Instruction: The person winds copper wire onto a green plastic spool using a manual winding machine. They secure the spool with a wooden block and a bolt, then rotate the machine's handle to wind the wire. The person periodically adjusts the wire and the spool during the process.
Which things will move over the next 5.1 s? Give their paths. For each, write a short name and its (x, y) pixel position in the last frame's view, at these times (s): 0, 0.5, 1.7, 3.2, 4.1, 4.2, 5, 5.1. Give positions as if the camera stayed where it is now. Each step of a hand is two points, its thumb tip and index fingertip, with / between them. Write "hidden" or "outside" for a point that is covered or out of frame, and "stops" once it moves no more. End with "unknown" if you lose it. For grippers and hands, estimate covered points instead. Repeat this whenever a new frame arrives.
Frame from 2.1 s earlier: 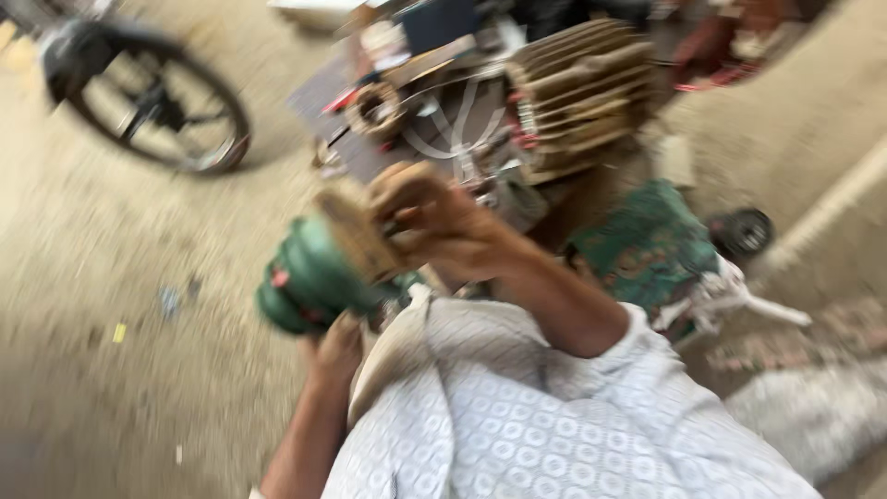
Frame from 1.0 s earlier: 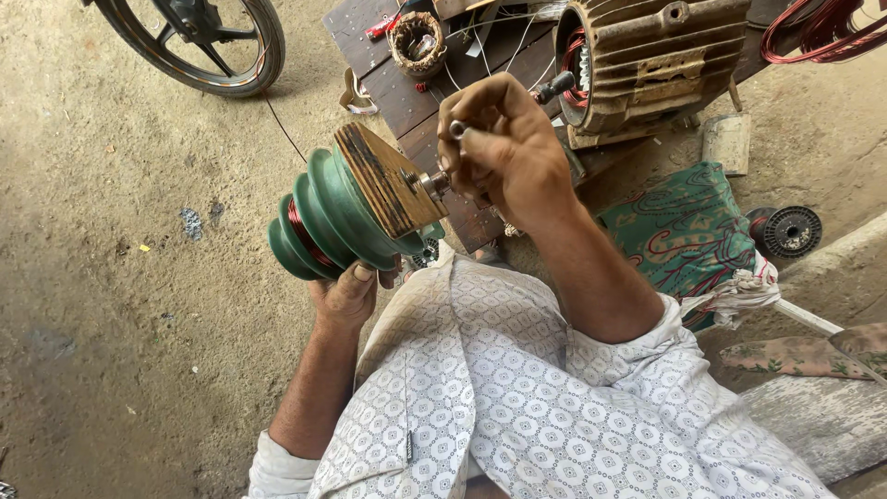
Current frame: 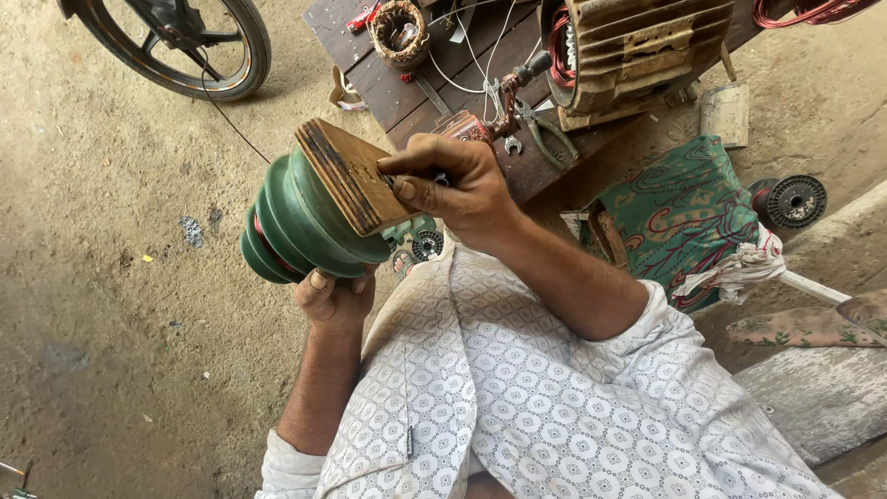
green stepped plastic spool: (305, 222) (299, 229) (312, 217) (322, 174) (359, 151) (362, 157) (365, 161) (373, 153)
wooden bar with holes: (353, 175) (347, 187) (390, 139) (451, 91) (419, 105) (417, 111) (421, 109) (429, 104)
copper wire coil: (270, 245) (267, 255) hidden (304, 188) (332, 169) (335, 179) (342, 180) (349, 172)
metal washer: (389, 180) hidden (442, 161) hidden (467, 126) (462, 114) hidden hidden
green stepped plastic spool: hidden hidden (402, 233) (421, 226) (422, 234) (428, 233) (442, 219) (441, 213)
left hand: (322, 275)/(337, 247) (324, 280)/(329, 253) (303, 257)/(337, 242) (360, 223)/(332, 170) (393, 194)/(381, 163) (395, 199)/(388, 178) (401, 194)/(391, 164) (403, 184)/(392, 155)
right hand: (407, 193)/(392, 171) (412, 213)/(389, 183) (444, 170)/(429, 158) (498, 119)/(484, 102) (488, 118)/(458, 114) (480, 107)/(448, 101) (452, 102)/(436, 91) (452, 103)/(439, 84)

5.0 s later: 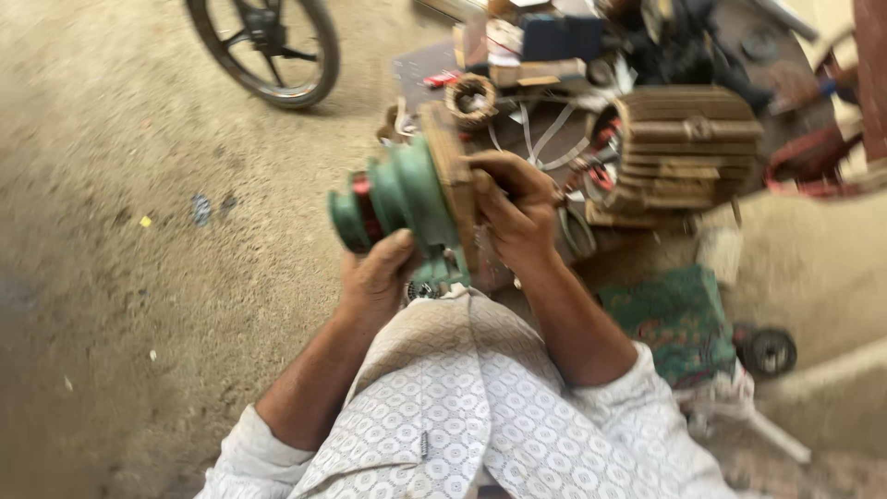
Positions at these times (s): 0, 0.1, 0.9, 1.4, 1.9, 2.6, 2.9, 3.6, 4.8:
green stepped plastic spool: (391, 198) (399, 194) (429, 183) (435, 195) (422, 216) (397, 227) (392, 227) (390, 233) (385, 238)
wooden bar with holes: (452, 173) (459, 171) (491, 145) (504, 157) (489, 186) (453, 200) (450, 201) (448, 207) (443, 211)
copper wire coil: (366, 207) (373, 202) (404, 191) (409, 201) (395, 223) (372, 237) (368, 238) (363, 241) (359, 247)
green stepped plastic spool: (438, 268) (439, 263) (430, 270) hidden hidden (454, 285) stops
left hand: (411, 235)/(411, 208) (415, 228)/(415, 201) (441, 222)/(441, 181) (450, 237)/(450, 198) (441, 259)/(439, 217) (414, 272)/(413, 247) (411, 275)/(412, 249) (406, 280)/(408, 254) (402, 286)/(405, 254)
right hand: (478, 177)/(469, 164) (478, 177)/(473, 159) (584, 176)/(600, 142) (574, 283)/(572, 273) (558, 218)/(550, 203) (486, 220)/(487, 193) (480, 217)/(475, 191) (480, 220)/(475, 197) (481, 232)/(476, 208)

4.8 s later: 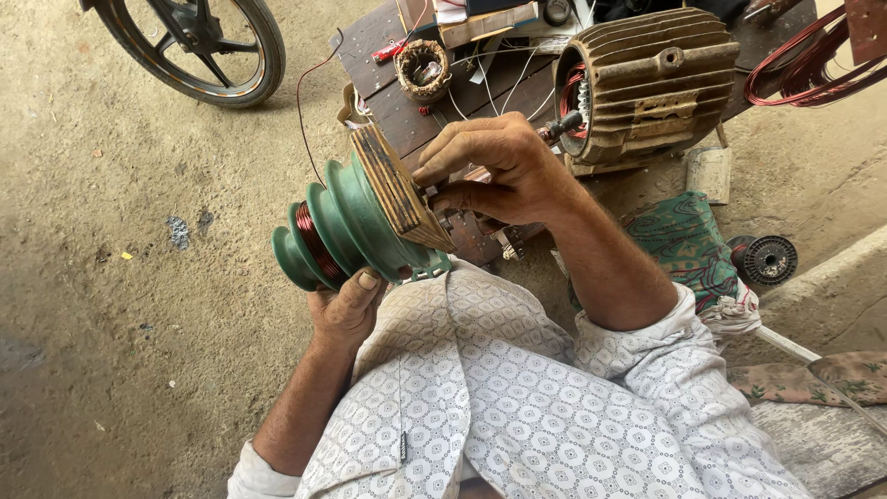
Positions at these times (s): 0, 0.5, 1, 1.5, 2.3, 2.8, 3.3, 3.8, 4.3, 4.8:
green stepped plastic spool: (342, 227) (340, 228) (338, 229) (338, 228) (337, 226) (347, 216) (348, 213) (324, 224) (345, 214) (349, 204)
wooden bar with holes: (398, 187) (396, 186) (395, 187) (395, 187) (395, 186) (403, 168) (411, 162) (381, 180) (401, 171) (406, 159)
copper wire coil: (316, 243) (316, 243) (313, 244) (313, 242) (314, 242) (325, 232) (326, 227) (306, 239) (324, 229) (329, 222)
metal hex nut: (430, 190) (425, 188) (428, 189) (422, 184) (423, 190) (429, 180) (435, 169) (411, 182) (428, 173) (431, 167)
steel wrench: hidden hidden hidden hidden hidden hidden hidden hidden (568, 170) (485, 229)
left hand: (371, 274)/(369, 240) (369, 275)/(368, 239) (367, 277)/(365, 245) (369, 279)/(363, 240) (371, 272)/(362, 228) (381, 264)/(373, 231) (388, 268)/(363, 207) (361, 276)/(358, 237) (381, 261)/(368, 217) (379, 257)/(375, 226)
right hand: (435, 203)/(424, 177) (428, 202)/(420, 179) (433, 201)/(417, 176) (433, 198)/(426, 181) (435, 211)/(432, 183) (429, 169)/(423, 179) (660, 83)/(649, 98) (509, 178)/(529, 177) (586, 162)/(590, 168) (526, 277)/(540, 287)

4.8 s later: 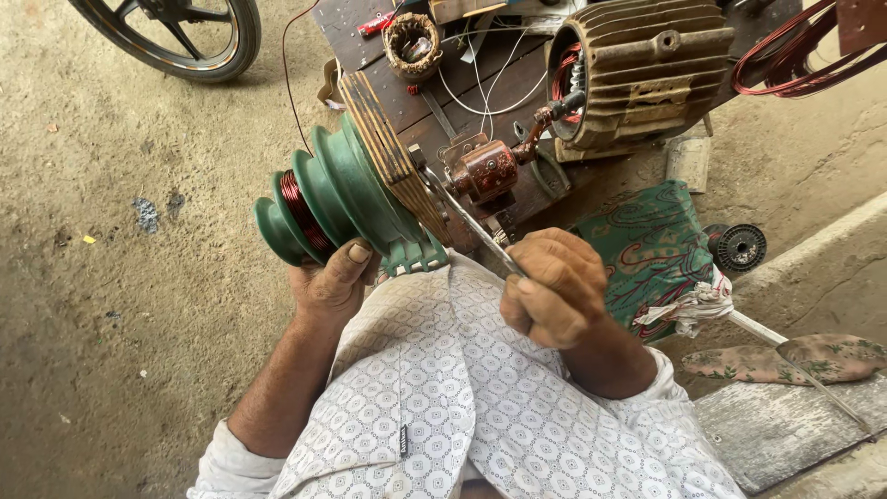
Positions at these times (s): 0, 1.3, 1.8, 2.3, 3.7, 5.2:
green stepped plastic spool: (326, 194) (344, 192) (338, 197) (343, 195) (336, 238) (267, 291)
wooden bar with holes: (388, 146) (404, 150) (410, 147) (413, 138) (408, 186) (369, 261)
copper wire coil: (304, 213) (318, 208) (322, 211) (331, 207) (328, 232) (335, 239)
steel wrench: (474, 226) (411, 85) (484, 175) (442, 228) (693, 193) hidden
green stepped plastic spool: (414, 256) (419, 259) (420, 255) (421, 253) (418, 282) (340, 232)
left hand: (359, 251)/(354, 217) (372, 240)/(367, 221) (380, 242)/(373, 215) (386, 240)/(377, 218) (394, 266)/(379, 228) (326, 217)/(344, 199)
right hand: (517, 278)/(532, 289) outside (547, 148)/(524, 135) (507, 345)/(505, 350) outside (320, 297)/(365, 282)

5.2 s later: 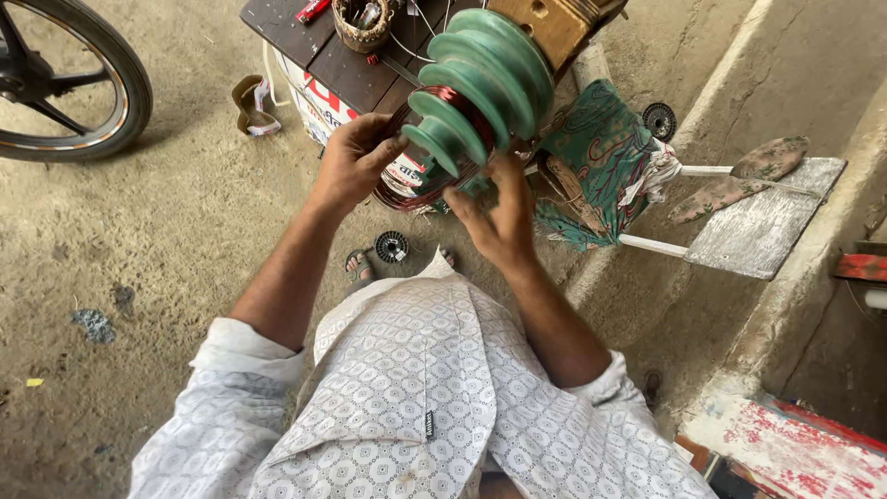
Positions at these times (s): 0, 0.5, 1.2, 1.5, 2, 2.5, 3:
copper wire coil: (432, 146) (446, 141) (463, 164) (449, 180) (391, 255) (471, 316) (640, 254)
left hand: (407, 137)/(409, 121) (405, 134)/(410, 130) (417, 160)/(418, 157) (397, 174)/(391, 166) (367, 239)/(363, 220) (417, 330)/(427, 309) (580, 286)/(619, 266)
right hand: (455, 186)/(486, 159) (477, 182)/(460, 173) (494, 200)/(482, 189) (474, 206)/(472, 189) (425, 269)/(437, 247) (511, 343)/(532, 318) (682, 279)/(682, 273)

